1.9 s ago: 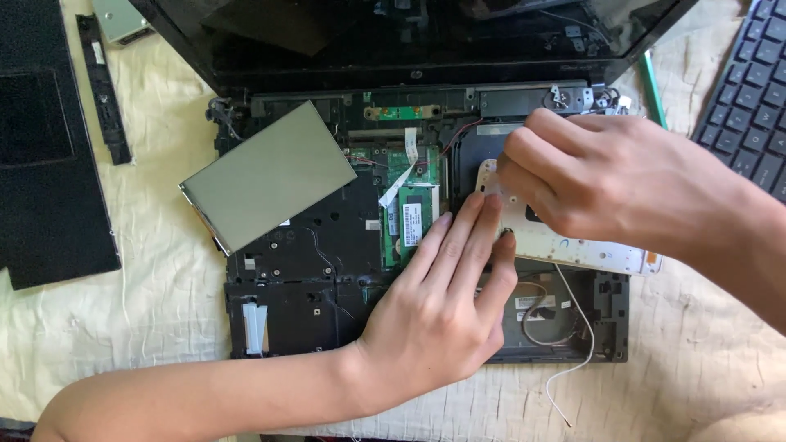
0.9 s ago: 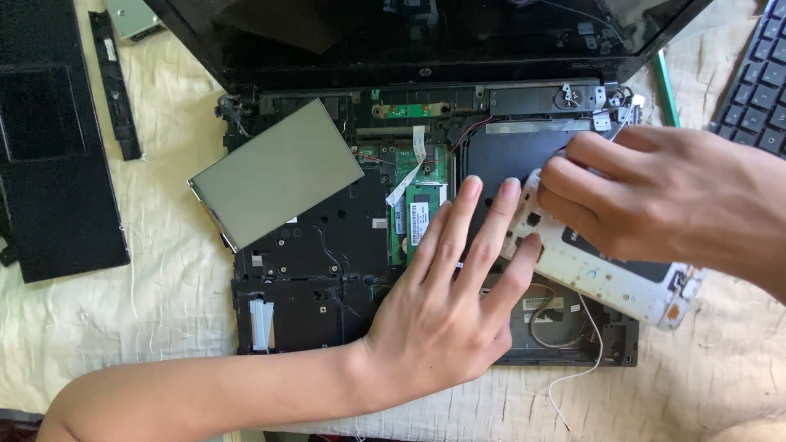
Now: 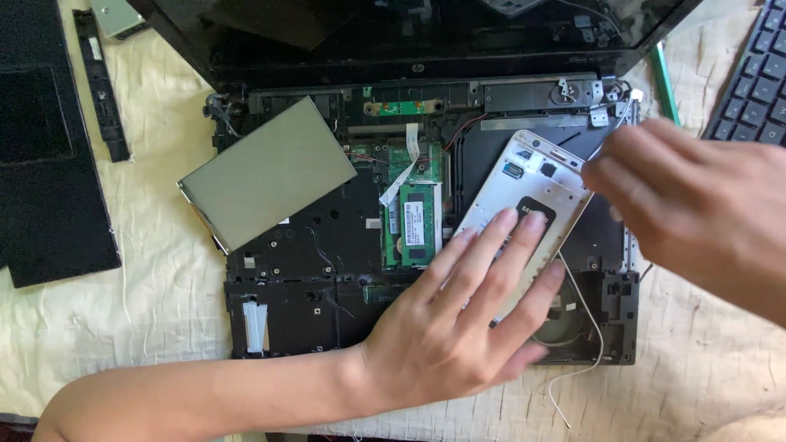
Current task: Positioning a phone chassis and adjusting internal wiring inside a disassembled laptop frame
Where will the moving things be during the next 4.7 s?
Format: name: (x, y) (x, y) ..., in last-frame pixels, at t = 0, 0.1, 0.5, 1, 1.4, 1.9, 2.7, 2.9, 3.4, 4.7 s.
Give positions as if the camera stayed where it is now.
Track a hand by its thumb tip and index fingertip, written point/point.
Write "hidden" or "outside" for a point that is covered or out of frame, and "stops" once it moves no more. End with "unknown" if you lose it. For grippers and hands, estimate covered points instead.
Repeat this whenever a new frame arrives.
small white screwdriver: (617, 212) (630, 211) (615, 210) (698, 198) (692, 185) (678, 181) (645, 191) (646, 194) (651, 188) (637, 205)
left hand: (558, 345)/(558, 264) (537, 321)/(541, 258) (532, 317)/(540, 257) (528, 307)/(545, 239) stops
right hand: (608, 185)/(600, 168) (641, 170)/(610, 178) (595, 197)/(598, 193) (615, 208)/(619, 193) (616, 196)/(634, 184) (603, 188)/(625, 184) (583, 189)/(606, 183) (598, 190)/(587, 176) (583, 195)/(597, 161) (602, 208)/(593, 185)

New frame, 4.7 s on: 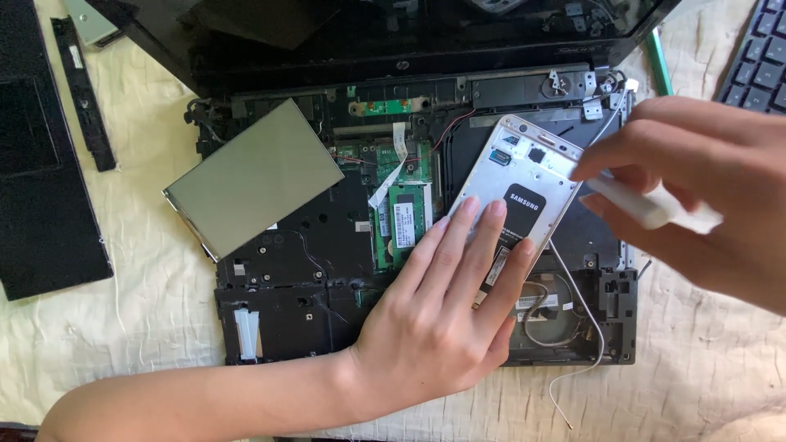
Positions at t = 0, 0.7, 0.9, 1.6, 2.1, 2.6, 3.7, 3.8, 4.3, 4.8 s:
small white screwdriver: (626, 200) (593, 177) (580, 185) (581, 169) (590, 52) (688, 31) (682, 154) (683, 159) (610, 168) (652, 158)
right hand: (590, 204)/(580, 181) (576, 178)/(597, 187) (572, 177)/(604, 193) (611, 184)/(604, 159) (589, 63)/(599, 51) (651, 53)/(677, 64) (623, 174)/(646, 155) (624, 177)/(646, 157) (617, 142)/(600, 129) (607, 154)/(597, 118)

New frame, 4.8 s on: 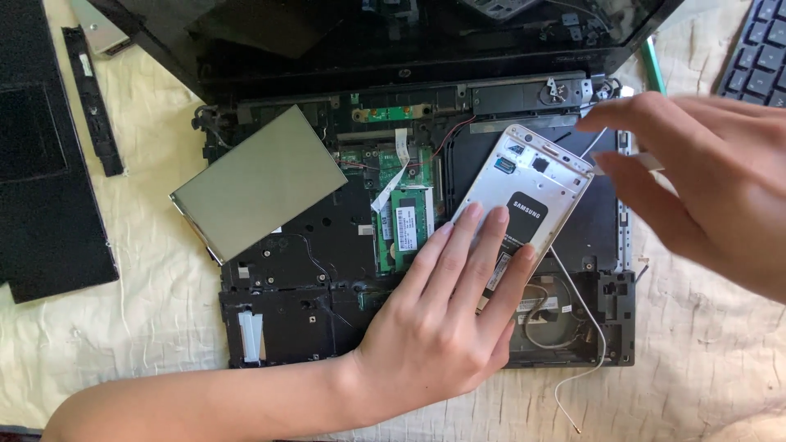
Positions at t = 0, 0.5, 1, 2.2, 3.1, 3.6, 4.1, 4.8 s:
small white screwdriver: (643, 161) (658, 156) (650, 158) (638, 161) (638, 166) (606, 173) (622, 97) (663, 39)
right hand: (601, 157)/(591, 123) (599, 160)/(608, 144) (601, 159)/(606, 149) (609, 164)/(597, 141) (594, 178)/(597, 162) (622, 163)/(600, 158) (616, 91)/(608, 100) (599, 33)/(617, 33)

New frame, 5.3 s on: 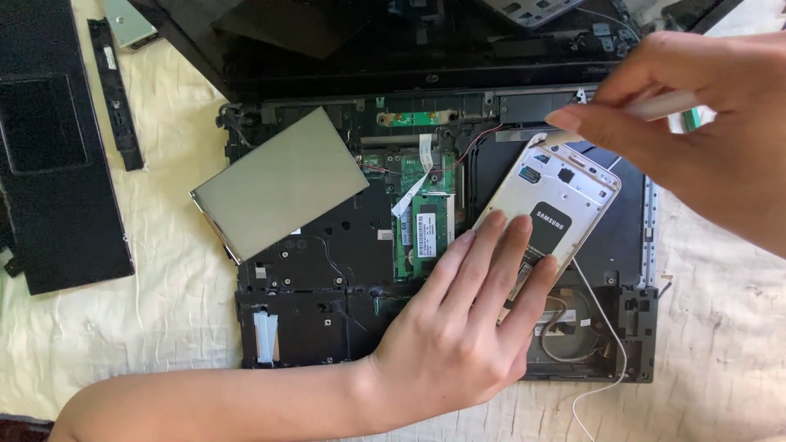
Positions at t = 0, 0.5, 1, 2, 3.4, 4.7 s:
small white screwdriver: (645, 110) (621, 112) (605, 113) (575, 114) (588, 121) (708, 65)
right hand: (554, 121)/(600, 120) (550, 117)/(604, 119) (532, 132)/(537, 111) (524, 155)/(551, 107) (564, 133)/(541, 92) (625, 85)/(629, 77)

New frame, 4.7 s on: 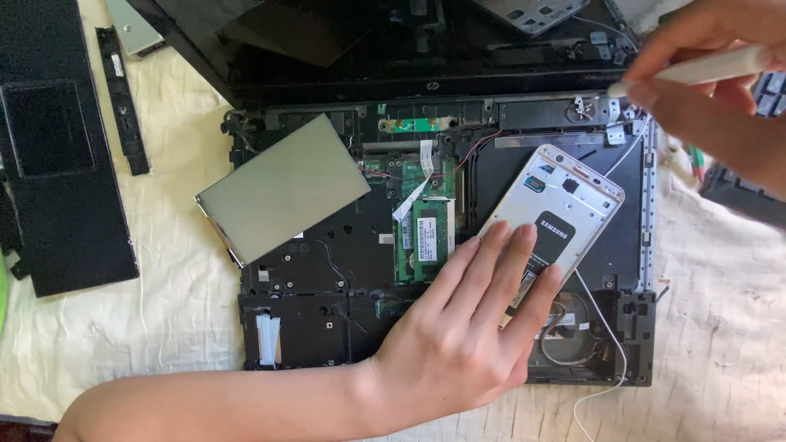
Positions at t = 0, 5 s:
silver Samsung phone chassis: (538, 236) (530, 261)
left hand: (534, 326)/(559, 267) (510, 370)/(571, 276)

